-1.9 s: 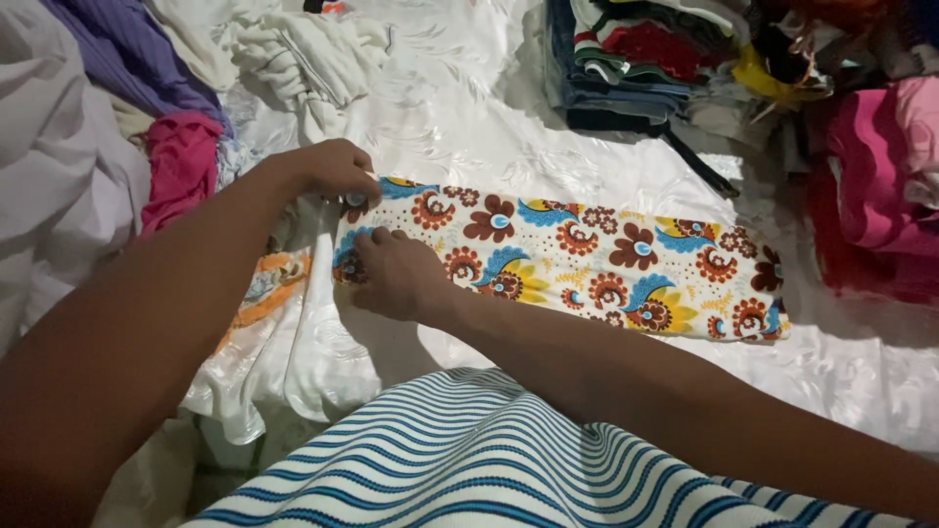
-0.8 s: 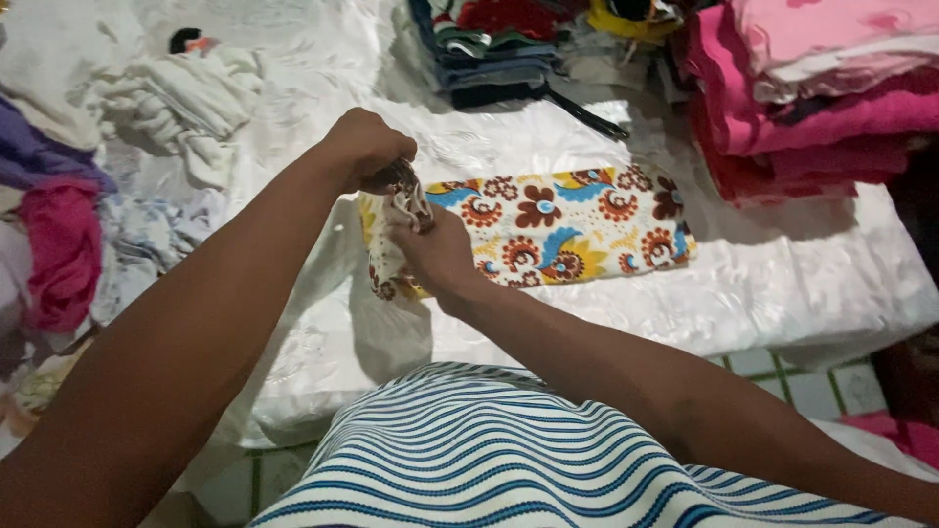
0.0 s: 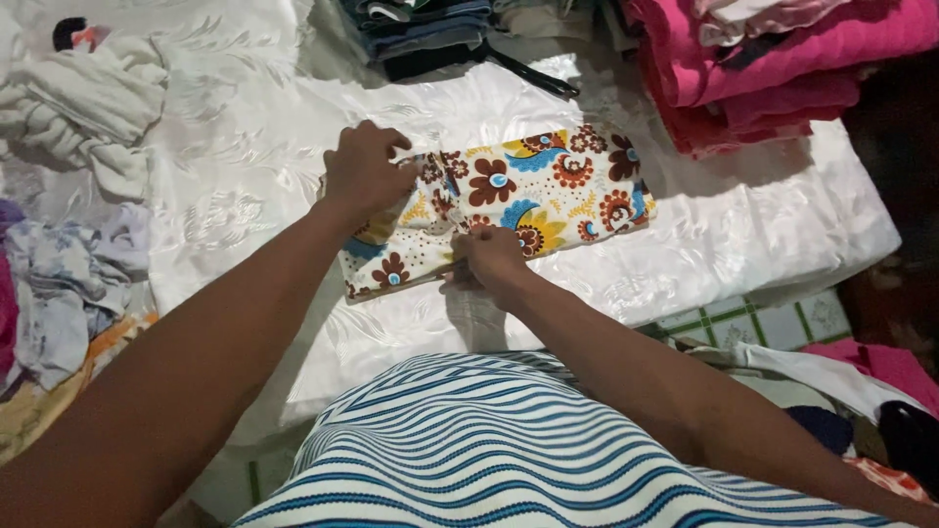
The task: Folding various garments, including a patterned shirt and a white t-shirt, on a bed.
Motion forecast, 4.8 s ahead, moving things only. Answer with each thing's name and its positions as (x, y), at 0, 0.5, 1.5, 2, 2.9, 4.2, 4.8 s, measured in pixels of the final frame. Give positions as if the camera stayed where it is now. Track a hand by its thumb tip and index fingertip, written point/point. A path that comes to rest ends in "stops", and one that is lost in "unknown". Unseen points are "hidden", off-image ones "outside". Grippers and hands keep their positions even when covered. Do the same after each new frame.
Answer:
floral patterned shirt: (491, 205) (482, 204) (492, 199) (493, 207) (479, 199) (476, 203) (555, 181)
left hand: (419, 161)/(400, 148) (445, 157)/(437, 153) (458, 191)/(466, 164) (430, 209)/(434, 161) (387, 220)/(344, 169) (337, 182)/(324, 189) (559, 70)/(547, 71)
right hand: (455, 239)/(454, 245) (469, 236)/(473, 253) (455, 235)/(465, 187) (454, 239)/(464, 190) (459, 177)/(475, 136) (349, 284)/(358, 269) (575, 201)/(567, 195)

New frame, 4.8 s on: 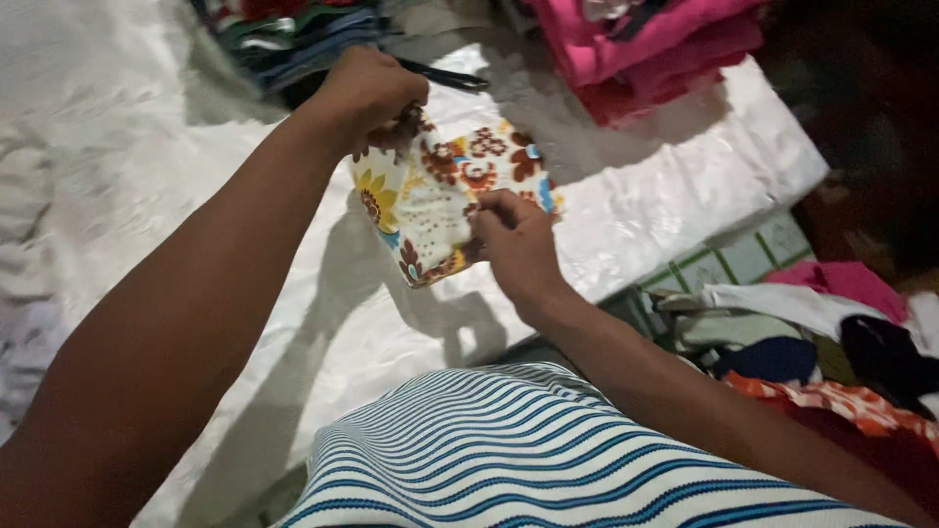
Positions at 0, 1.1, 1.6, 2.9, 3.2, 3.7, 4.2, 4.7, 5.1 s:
floral patterned shirt: (452, 198) (499, 188) (455, 194) (458, 186) (459, 199) (454, 211) (462, 196) stops
left hand: (427, 88)/(416, 91) (510, 80)/(505, 77) (452, 195)/(422, 145) (471, 210)/(419, 152) (469, 237)/(425, 173) (451, 203)/(423, 158) (473, 197)/(439, 148) (429, 234)/(383, 178) (467, 204)/(441, 153)
right hand: (474, 215)/(467, 209) (582, 178)/(585, 170) (456, 174)/(457, 126) (471, 151)/(477, 101) (483, 173)/(485, 132) (452, 183)/(445, 145) (462, 164)/(461, 120) (513, 175)/(522, 127) (463, 178)/(458, 137)

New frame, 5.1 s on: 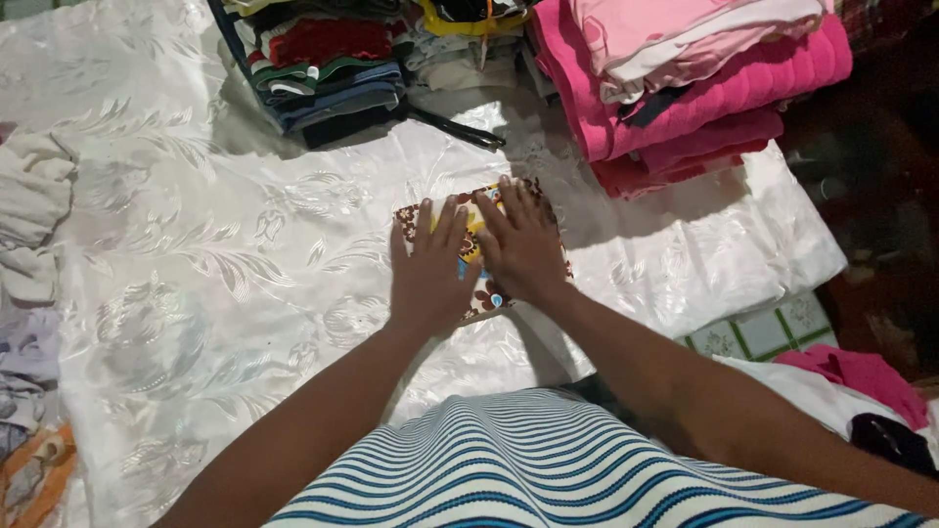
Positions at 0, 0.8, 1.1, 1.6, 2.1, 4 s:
floral patterned shirt: (477, 252) (474, 256) (485, 262) (435, 196) (386, 129) outside
left hand: (480, 259)/(462, 207) (431, 241)/(369, 210) (431, 239)/(425, 247) (352, 142)/(365, 150) (297, 77)/(315, 76) outside
right hand: (480, 233)/(481, 193) (501, 216)/(532, 187) (516, 225)/(518, 232) (489, 143)/(474, 141) (448, 95)/(449, 59) outside

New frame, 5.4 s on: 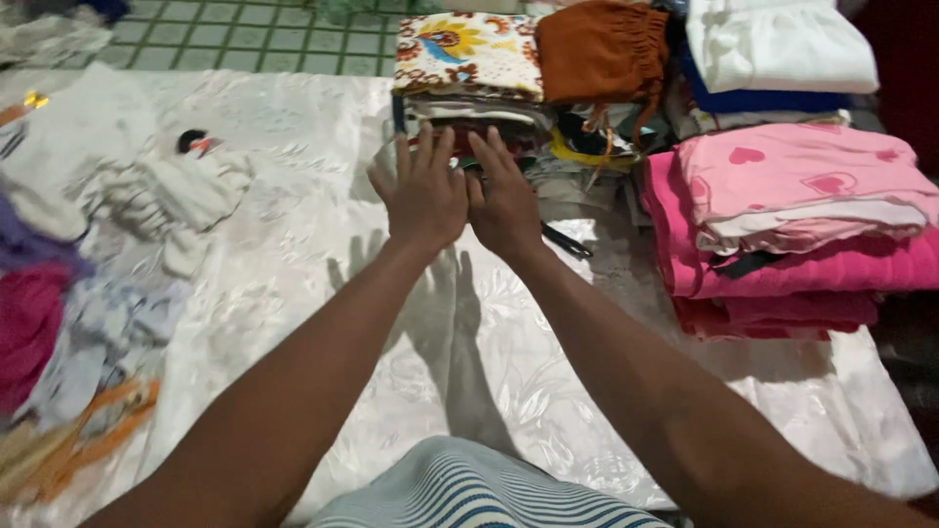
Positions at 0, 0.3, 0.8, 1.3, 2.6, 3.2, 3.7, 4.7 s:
white t-shirt with black-striped trim: (81, 135) (81, 135) (81, 135) (81, 135) outside (315, 298) (396, 382) (302, 357)
left hand: (457, 172)/(445, 132) (408, 245)/(393, 213) (312, 271)/(319, 274) (197, 203)/(191, 193) (226, 258)/(221, 239) (348, 321)/(358, 280) (406, 334)/(395, 316) (320, 280)/(297, 264)
right hand: (466, 175)/(472, 131) (416, 242)/(416, 204) (318, 279)/(312, 263) (196, 200)/(190, 187) (218, 191)/(217, 199) (504, 274)/(476, 275) (575, 299)/(570, 283) (377, 332)/(417, 271)

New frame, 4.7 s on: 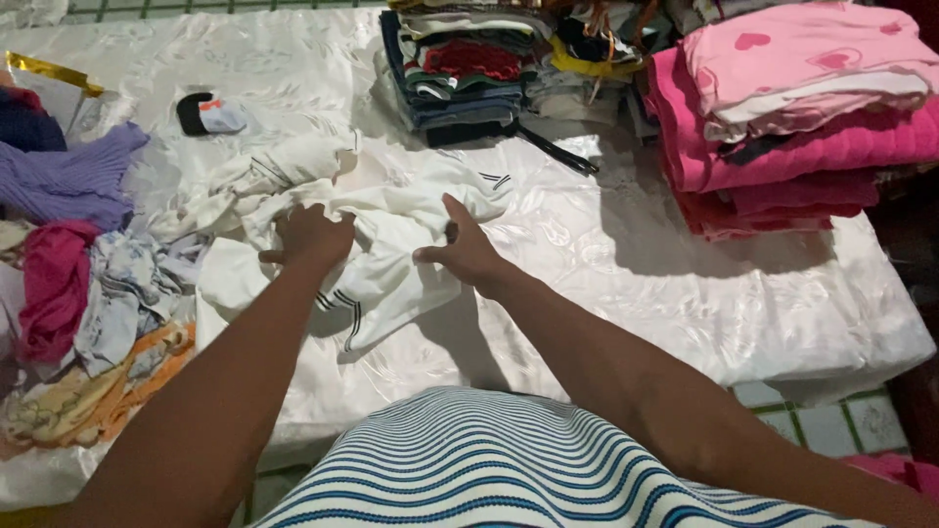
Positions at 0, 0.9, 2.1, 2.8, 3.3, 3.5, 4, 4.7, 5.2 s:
white t-shirt with black-striped trim: (374, 257) (502, 259) (491, 238) (478, 244) (468, 252) (475, 255) (459, 258) (451, 213) (456, 206)
left hand: (355, 215)/(328, 204) (451, 190)/(440, 179) (350, 261)/(310, 217) (336, 267)/(326, 259) (357, 217)/(327, 173) (325, 213)/(302, 197) (311, 218)/(285, 204) (310, 151)/(298, 138) (349, 276)/(295, 244)
right hand: (420, 256)/(449, 196) (650, 187)/(645, 183) (675, 260)/(682, 269) (653, 306)/(661, 283) (570, 221)/(581, 227) (618, 220)/(627, 228) (572, 182)/(580, 170) (570, 74)/(567, 76) (603, 266)/(659, 241)

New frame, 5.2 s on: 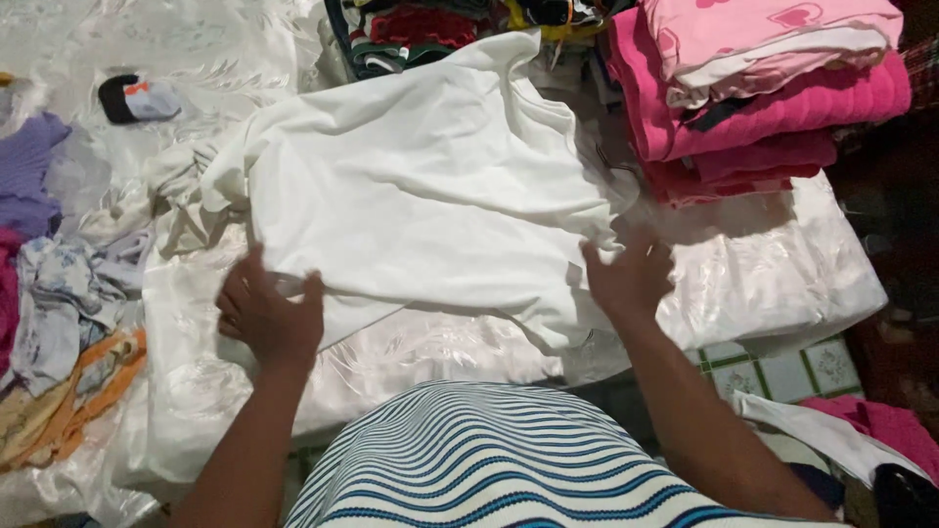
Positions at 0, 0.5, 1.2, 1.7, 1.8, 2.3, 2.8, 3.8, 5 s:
white t-shirt with black-striped trim: (425, 198) (438, 201) (443, 237) (444, 239) (439, 240) (446, 264) (444, 269) (416, 273) (402, 284)
left hand: (315, 279)/(250, 249) (314, 288)/(239, 265) (282, 306)/(246, 313) (255, 358)/(214, 367) (242, 364)/(202, 377) (267, 403)/(229, 382) (238, 394)/(209, 372) (222, 172)/(229, 156) (246, 194)/(222, 207)
right hand: (585, 250)/(641, 221) (592, 287)/(644, 283) (605, 340)/(628, 305) (632, 330)/(635, 292) (637, 328)/(648, 301) (662, 364)/(663, 324) (669, 348)/(668, 292) (560, 262)/(587, 219) (558, 273)/(581, 230)

